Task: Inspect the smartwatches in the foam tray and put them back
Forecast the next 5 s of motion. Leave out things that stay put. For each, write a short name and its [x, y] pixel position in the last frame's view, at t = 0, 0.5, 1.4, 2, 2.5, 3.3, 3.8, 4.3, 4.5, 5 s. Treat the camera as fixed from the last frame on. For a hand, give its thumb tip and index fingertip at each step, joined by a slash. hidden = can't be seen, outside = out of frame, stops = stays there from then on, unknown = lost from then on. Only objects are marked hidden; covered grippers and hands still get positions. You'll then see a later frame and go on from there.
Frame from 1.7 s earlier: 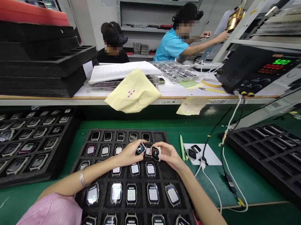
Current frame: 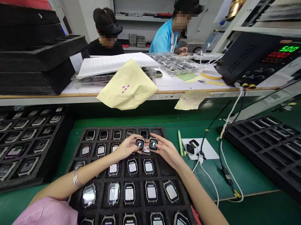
silver-cased smartwatch: [140, 144] [140, 144] [143, 149] [163, 155] stops
pale-cased smartwatch: [153, 144] [153, 144] [157, 140] [175, 137] [173, 137] [170, 137] [169, 136] [169, 134] [169, 137] [168, 140]
left hand: [141, 148]/[143, 138] [143, 147]/[143, 139] [147, 157]/[146, 141] [165, 158]/[163, 149] [165, 161]/[162, 149] unknown
right hand: [156, 143]/[151, 133] [155, 144]/[151, 133] [161, 147]/[158, 131] [180, 141]/[175, 130] [176, 140]/[172, 131] [173, 139]/[170, 131] [172, 138]/[169, 131] [171, 134]/[169, 127] [173, 136]/[169, 129] [172, 137]/[167, 131]

